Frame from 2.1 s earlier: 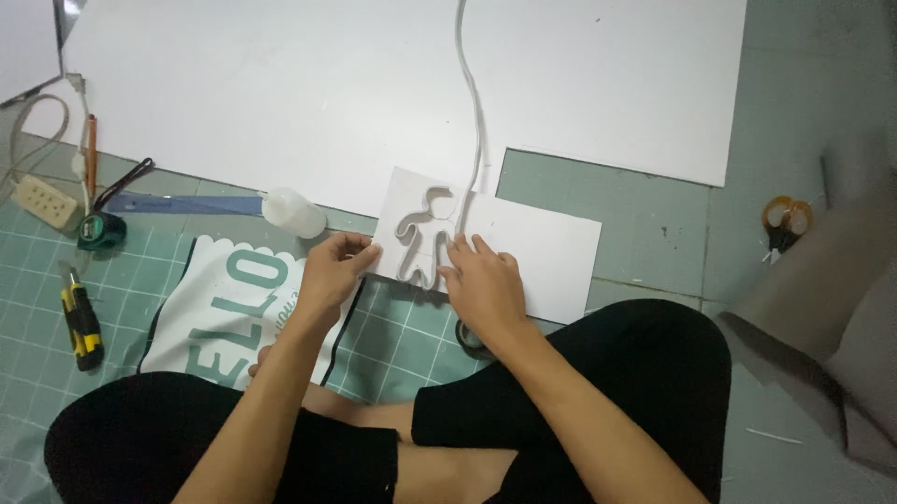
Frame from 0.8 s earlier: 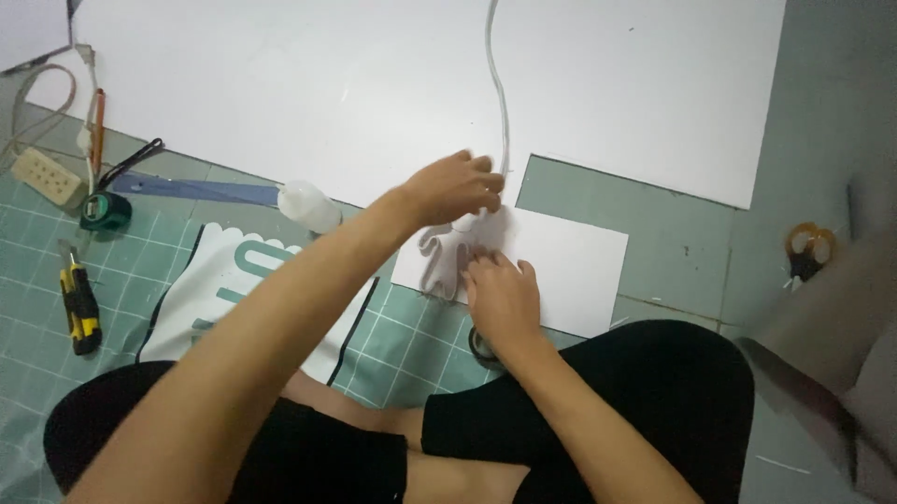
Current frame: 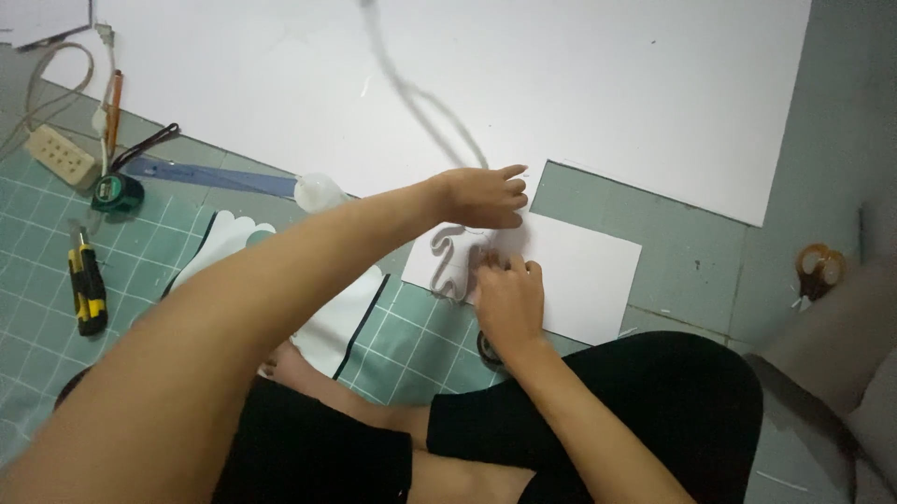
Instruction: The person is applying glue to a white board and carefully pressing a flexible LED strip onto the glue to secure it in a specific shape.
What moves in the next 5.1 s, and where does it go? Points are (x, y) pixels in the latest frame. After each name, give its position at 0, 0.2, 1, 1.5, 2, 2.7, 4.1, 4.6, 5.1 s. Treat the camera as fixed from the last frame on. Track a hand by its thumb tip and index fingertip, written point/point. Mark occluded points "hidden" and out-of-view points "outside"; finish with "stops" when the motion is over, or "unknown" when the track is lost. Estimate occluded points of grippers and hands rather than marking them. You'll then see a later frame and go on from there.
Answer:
white flexible LED strip: (488, 179) (466, 178) (448, 214) (450, 211) (447, 213) (458, 228) (428, 206) (479, 232) (480, 227)
white plastic glue bottle: (321, 195) (321, 195) (321, 195) (321, 195) (321, 195) (321, 195) (571, 186) (829, 293) (828, 304)
left hand: (492, 212)/(497, 215) (490, 213)/(493, 212) (461, 233)/(476, 226) (471, 226)/(478, 229) (477, 231)/(475, 237) (448, 245)/(451, 234) (591, 218)/(571, 130) (838, 320)/(831, 265) (767, 268)/(775, 221)
right hand: (482, 280)/(483, 282) (483, 281)/(485, 282) (482, 284)/(486, 280) (481, 278)/(486, 266) (491, 258)/(487, 245) (498, 256)/(488, 249) (493, 257)/(488, 253) (497, 252)/(494, 263) (501, 254)/(498, 257)

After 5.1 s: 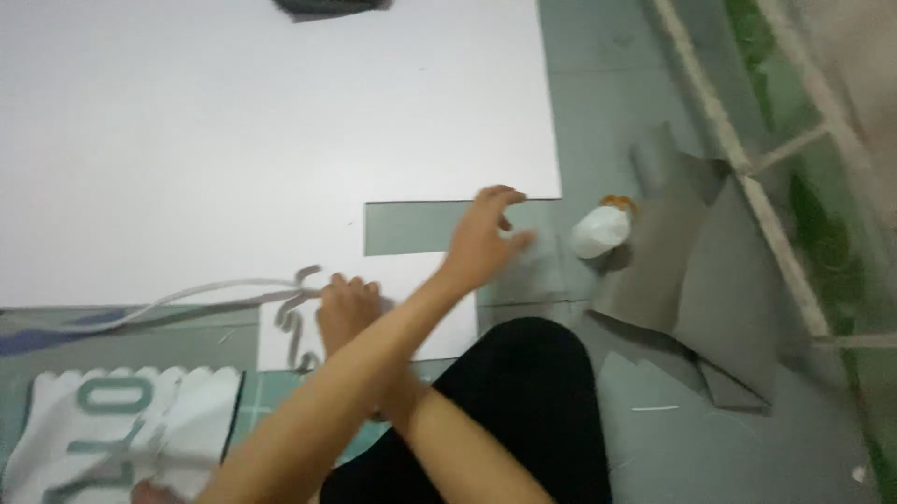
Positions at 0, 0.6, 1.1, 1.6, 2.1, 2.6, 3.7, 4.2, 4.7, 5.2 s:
white flexible LED strip: (301, 287) (289, 306) (282, 301) (284, 300) (292, 309) (309, 280) (315, 301) (314, 297) (311, 296) (300, 301)
left hand: (531, 237)/(524, 198) (269, 336)/(283, 323) (288, 335)/(306, 312) (283, 342)/(304, 310) (283, 302)/(267, 286) (307, 307)/(305, 258) (316, 308)/(303, 276) (318, 306)/(298, 277) stops
right hand: (331, 303)/(331, 307) (336, 315)/(330, 312) (332, 314)/(330, 307) (330, 311)/(325, 308) (324, 319)/(320, 315) (324, 322)/(324, 312) (329, 321)/(327, 311) (338, 310)/(335, 307) (337, 303)/(334, 306) (318, 320)/(311, 320)

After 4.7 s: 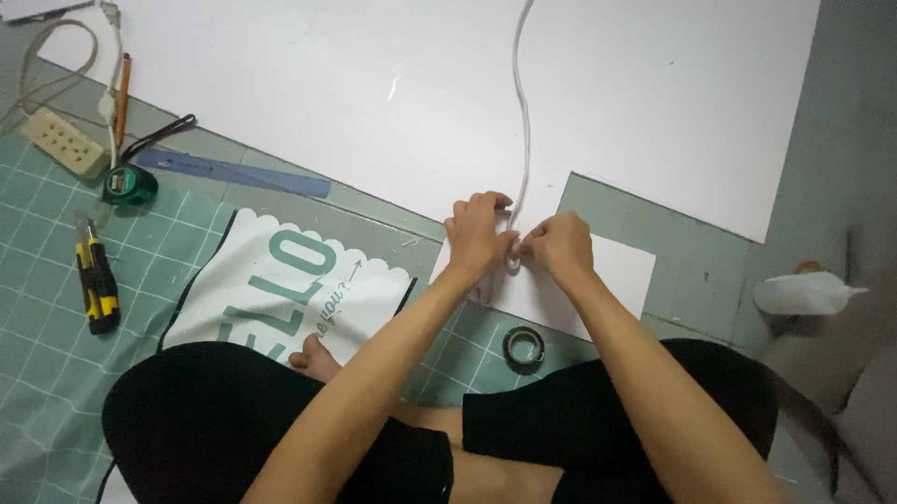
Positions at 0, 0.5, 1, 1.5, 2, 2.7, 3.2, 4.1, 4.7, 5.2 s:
left hand: (512, 237)/(507, 206) (515, 233)/(507, 204) (517, 233)/(511, 201) (522, 233)/(511, 202) (509, 233)/(505, 203) (509, 233)/(502, 204) (511, 230)/(504, 202) (503, 216)/(501, 197) (504, 262)/(511, 256) (511, 271)/(516, 259)
right hand: (533, 243)/(527, 244) (525, 250)/(519, 247) (530, 244)/(534, 242) (552, 238)/(549, 235) (545, 258)/(532, 221) (531, 238)/(537, 199) (531, 235)/(531, 198) (581, 191)/(569, 187) (561, 203)/(568, 193) (574, 205)/(566, 190)

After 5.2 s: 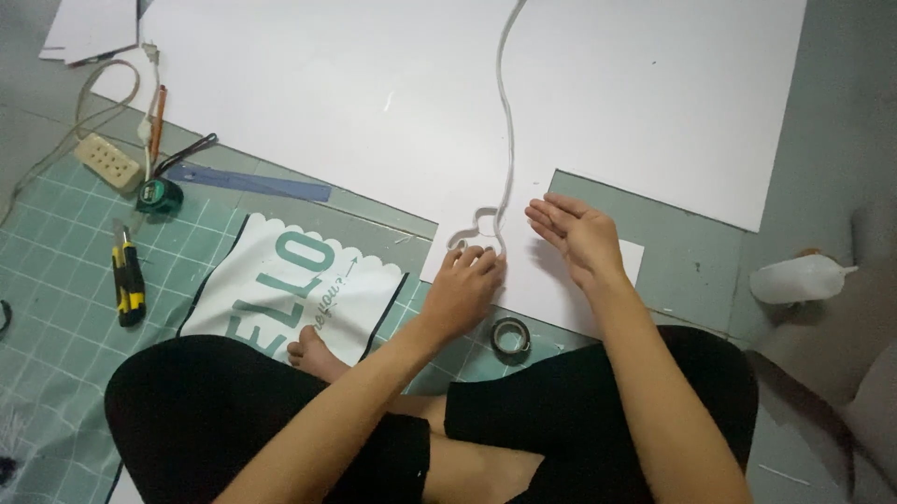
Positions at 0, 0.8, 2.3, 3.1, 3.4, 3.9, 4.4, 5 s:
left hand: (496, 277)/(502, 266) (481, 213)/(480, 213) (459, 202)/(465, 205) (461, 212)/(468, 203) (487, 231)/(485, 210) (513, 278)/(506, 215) (509, 226)/(500, 209) (488, 219)/(484, 205)
right hand: (553, 211)/(549, 197) (526, 216)/(533, 203) (535, 215)/(530, 223) (535, 223)/(531, 220) (533, 225)/(532, 216) (532, 219)/(531, 214) (549, 192)/(501, 211) (542, 189)/(490, 213)

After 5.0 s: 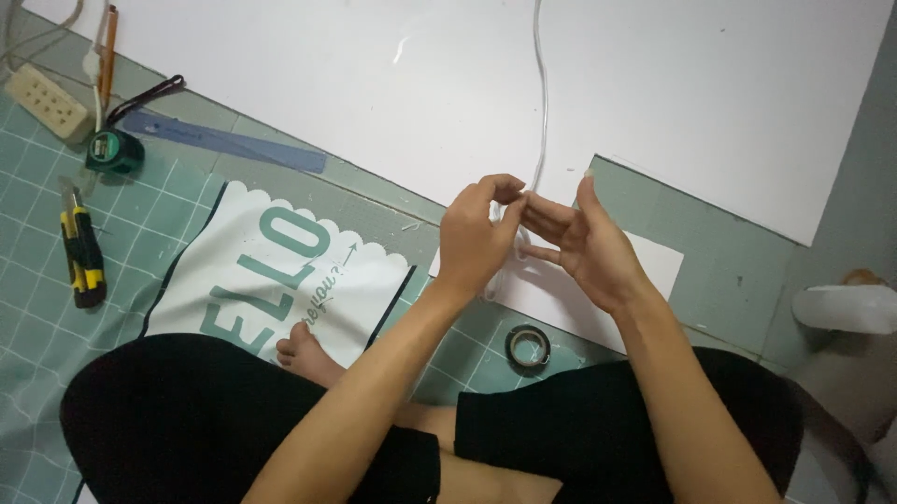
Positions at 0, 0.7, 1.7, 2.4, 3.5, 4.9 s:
left hand: (519, 202)/(518, 186) (516, 202)/(521, 192) (516, 196)/(518, 176) (522, 192)/(527, 180) (498, 182)/(499, 156) (384, 203)/(389, 176)
right hand: (593, 173)/(520, 194) (565, 176)/(517, 193) (610, 174)/(525, 190) (609, 174)/(526, 189) (649, 162)/(550, 187) (596, 194)/(594, 189)

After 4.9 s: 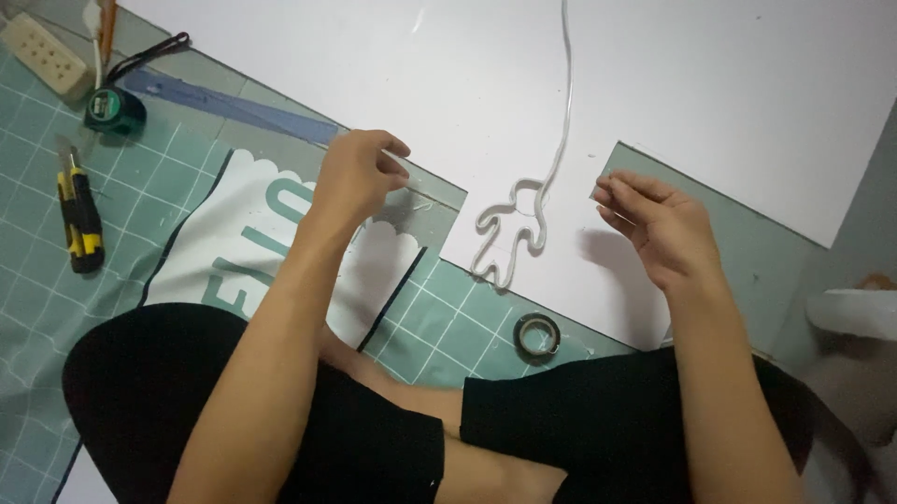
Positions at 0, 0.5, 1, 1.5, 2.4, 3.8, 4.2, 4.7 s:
left hand: (396, 184)/(402, 155) (409, 136)/(402, 134) (551, 254)/(565, 229) (536, 247)/(548, 216) (502, 233)/(493, 213) (549, 251)/(540, 183) stops
right hand: (618, 183)/(615, 178) (629, 173)/(624, 180) (623, 171)/(611, 173) (587, 182)/(580, 188) (533, 231)/(551, 241) (560, 215)/(555, 212) (557, 204)/(563, 209) (555, 209)/(558, 209)

